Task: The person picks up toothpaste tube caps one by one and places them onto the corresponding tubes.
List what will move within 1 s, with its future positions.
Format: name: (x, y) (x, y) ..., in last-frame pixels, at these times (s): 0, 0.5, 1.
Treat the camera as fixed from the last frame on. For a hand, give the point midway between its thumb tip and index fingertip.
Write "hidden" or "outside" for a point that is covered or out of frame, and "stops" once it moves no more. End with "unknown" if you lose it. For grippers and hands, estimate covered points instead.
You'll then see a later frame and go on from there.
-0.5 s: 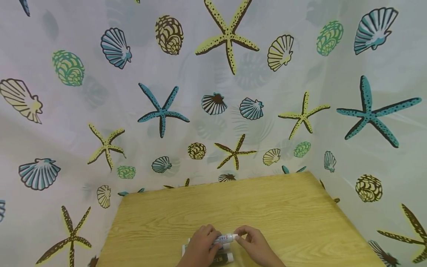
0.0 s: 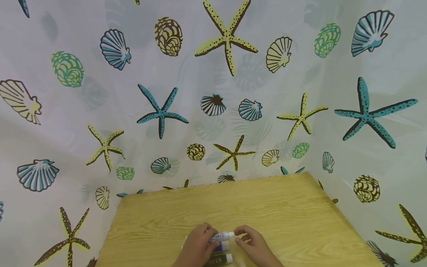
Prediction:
small white toothpaste tube: (215, 237) (208, 232) (205, 230)
left hand: (220, 233) (214, 228) (211, 226)

